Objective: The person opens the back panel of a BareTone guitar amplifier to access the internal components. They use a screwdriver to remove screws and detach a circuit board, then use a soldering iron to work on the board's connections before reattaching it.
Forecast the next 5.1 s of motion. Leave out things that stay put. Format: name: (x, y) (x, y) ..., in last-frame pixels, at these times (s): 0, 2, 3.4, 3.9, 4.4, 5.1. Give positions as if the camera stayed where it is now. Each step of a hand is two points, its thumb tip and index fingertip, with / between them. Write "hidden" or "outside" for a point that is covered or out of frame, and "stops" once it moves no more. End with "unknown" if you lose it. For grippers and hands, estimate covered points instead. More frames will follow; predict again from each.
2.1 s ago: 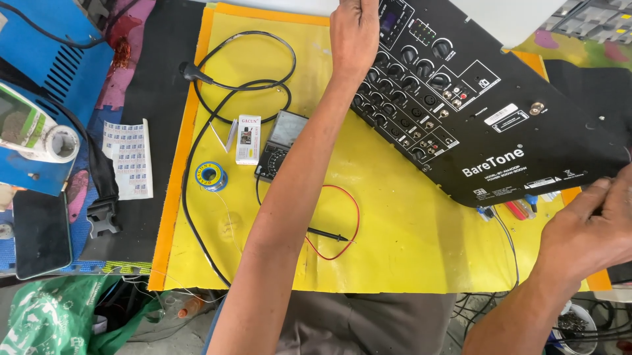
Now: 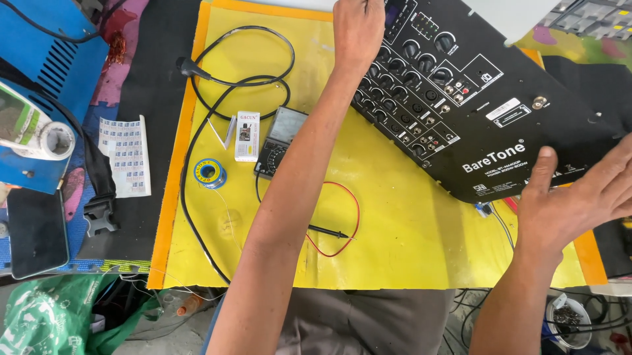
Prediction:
right hand: (549, 147)/outside (563, 132)/outside (601, 154)/outside unknown

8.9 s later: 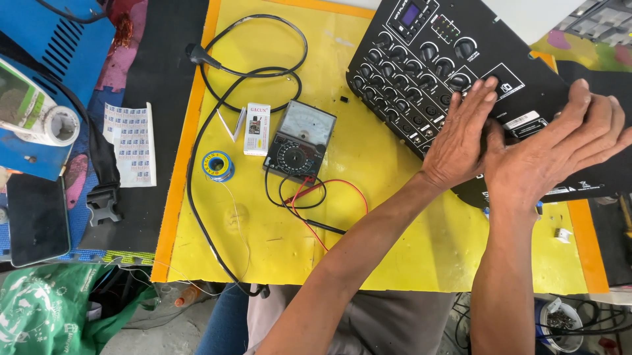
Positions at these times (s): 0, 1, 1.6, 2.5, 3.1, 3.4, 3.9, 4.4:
black BareTone amplifier panel with green circuit boards: (488, 110) (500, 114) (504, 116) (500, 123) (503, 129) (507, 132) (494, 131) (484, 136)
left hand: (496, 134)/(492, 93) (431, 136)/(438, 110) (334, 104)/(338, 97) (425, 69)/(399, 52) (546, 67)/(445, 41) (531, 71)/(457, 61) (529, 94)/(443, 65) (502, 117)/(413, 69)
right hand: (495, 112)/(580, 85) (492, 125)/(587, 88) (504, 126)/(583, 89) (507, 127)/(584, 98) (502, 135)/(574, 110) (501, 165)/(553, 137) (506, 238)/(532, 231) (481, 222)/(502, 217)

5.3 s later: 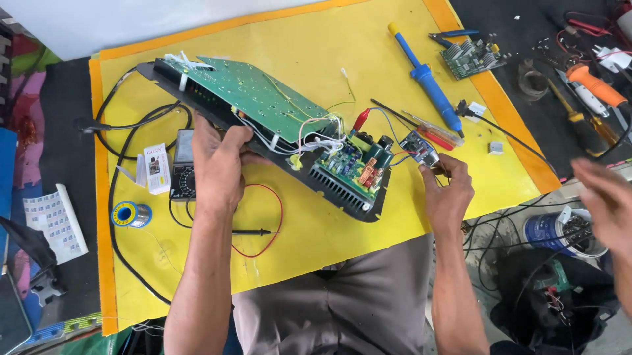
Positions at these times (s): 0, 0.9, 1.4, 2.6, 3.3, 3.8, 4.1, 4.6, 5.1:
black BareTone amplifier panel with green circuit boards: (276, 128) (293, 138) (295, 132) (318, 121) stops
small blue circuit module: (420, 150) (423, 168) (414, 178) (410, 191) (410, 190) (410, 194) stops
red multimeter probe: (207, 214) (207, 214) (207, 214) (207, 214) (205, 219) (177, 237) stops
black multimeter probe: (252, 232) (252, 232) (252, 232) (252, 232) (252, 232) (253, 230) (246, 230) (234, 230) (222, 231)
left hand: (245, 129)/(233, 108) (246, 147)/(235, 123) (241, 135)/(237, 121) (252, 115)/(241, 121) (265, 187)/(261, 184) (234, 214)/(237, 209) (263, 207)/(257, 200) (271, 206)/(265, 200) (264, 195)/(265, 195)
right hand: (423, 169)/(438, 157) (425, 189)/(444, 182) (411, 196)/(432, 195) (400, 204)/(424, 211) (405, 204)/(428, 210) (402, 208)/(423, 211) (393, 210)/(421, 213) (421, 207)/(433, 207) (384, 127)/(383, 111)

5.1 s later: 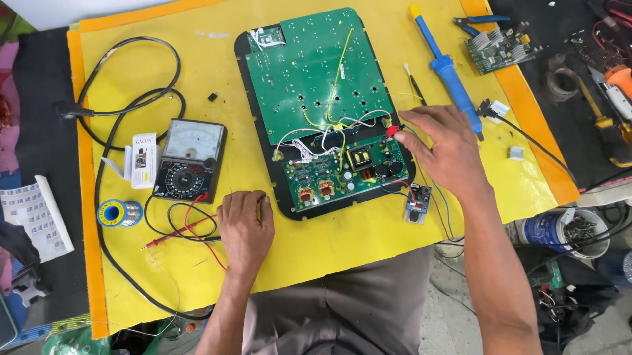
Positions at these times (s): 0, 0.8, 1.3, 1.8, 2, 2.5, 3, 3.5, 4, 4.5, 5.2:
red and black alligator clip leads: (392, 130) (392, 131) (390, 128) (413, 119) (404, 115) (411, 132) (494, 137) (481, 145) stops
red-handled screwdriver: (419, 93) (419, 93) (419, 93) (419, 93) (419, 93) (419, 93) (419, 93) (419, 93) (453, 118) (503, 110) (310, 149)
left hand: (263, 198)/(264, 197) (265, 199)/(264, 196) (260, 171)/(261, 168) (258, 152)/(257, 148) (256, 150)/(257, 148) (259, 148)/(258, 145) (263, 151)/(258, 144) (263, 152)/(258, 145) (257, 154)/(258, 147) (260, 155)/(257, 147) (269, 163)/(270, 160)
right hand: (402, 132)/(402, 113) (386, 138)/(390, 126) (386, 125)/(394, 128) (418, 119)/(413, 110) (408, 135)/(399, 125) (400, 135)/(403, 129) (484, 139)/(494, 129) (505, 142)/(497, 120) (466, 139)/(473, 140) (527, 120)/(531, 119) (345, 149)/(354, 124)

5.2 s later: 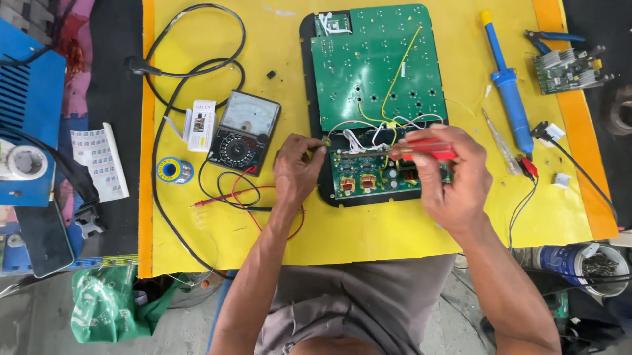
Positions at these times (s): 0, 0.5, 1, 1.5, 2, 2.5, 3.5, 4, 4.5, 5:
red-handled screwdriver: (400, 151) (366, 145) (356, 144) (355, 141) (338, 142) (336, 145) hidden hidden (348, 149) (545, 156)
right hand: (421, 154)/(437, 133) (380, 145)/(391, 123) (368, 149)/(376, 126) (351, 148)/(373, 123) (330, 134)/(354, 116) (336, 127)/(351, 125) (333, 134)/(335, 105) (353, 130)/(337, 117) (377, 144)/(354, 134) (567, 163)/(566, 164)

